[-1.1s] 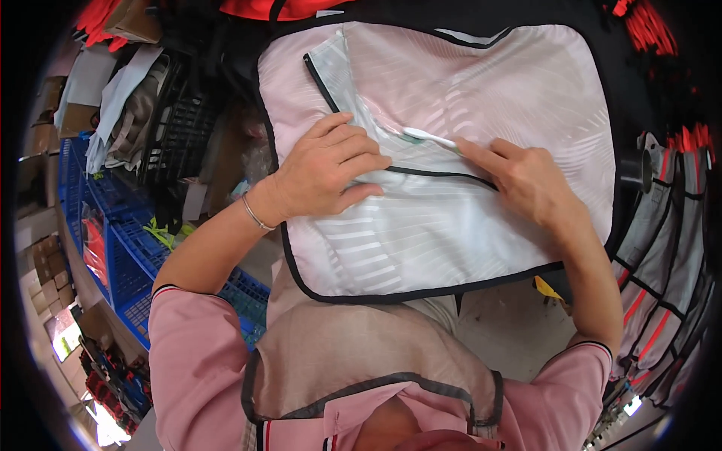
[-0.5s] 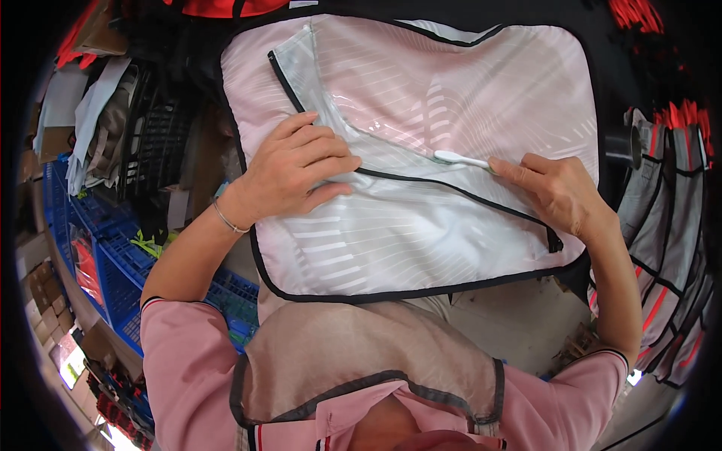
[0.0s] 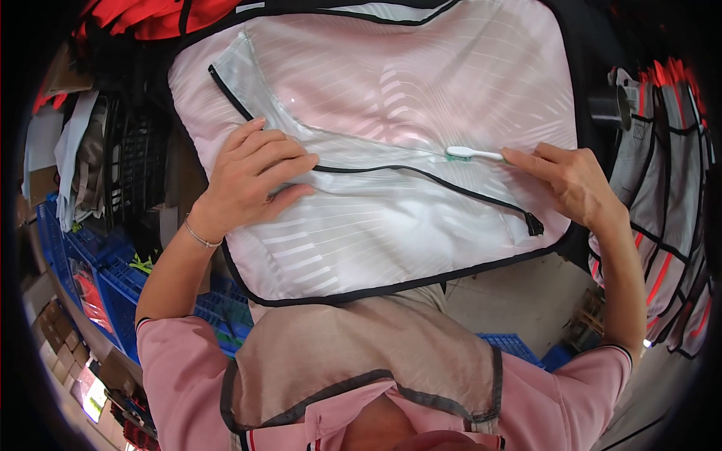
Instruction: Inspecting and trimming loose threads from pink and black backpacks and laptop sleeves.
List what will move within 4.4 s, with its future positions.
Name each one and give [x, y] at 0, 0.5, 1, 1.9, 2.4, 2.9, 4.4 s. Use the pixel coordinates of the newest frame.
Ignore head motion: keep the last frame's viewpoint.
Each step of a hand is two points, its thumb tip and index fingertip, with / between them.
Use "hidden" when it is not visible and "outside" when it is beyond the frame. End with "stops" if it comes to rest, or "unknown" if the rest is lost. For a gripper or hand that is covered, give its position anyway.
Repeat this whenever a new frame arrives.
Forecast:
pink and white fabric panel with black trim: [378, 152] [390, 150] [416, 154] [405, 149] [410, 152] [409, 156] [416, 29]
white toothbrush: [483, 154] [500, 167] [511, 178] [506, 226] [504, 250] [499, 250] hidden
left hand: [304, 187]/[311, 161] [302, 182]/[311, 157] [472, 220]/[511, 177] [456, 247]/[471, 238] [448, 250]/[451, 250] [449, 247]/[452, 248] [568, 7]/outside
right hand: [538, 173]/[510, 151] [543, 195]/[524, 171] [545, 208]/[531, 182] [528, 274]/[524, 235] [519, 302]/[519, 263] [503, 305]/[514, 270] [611, 148]/[616, 147]

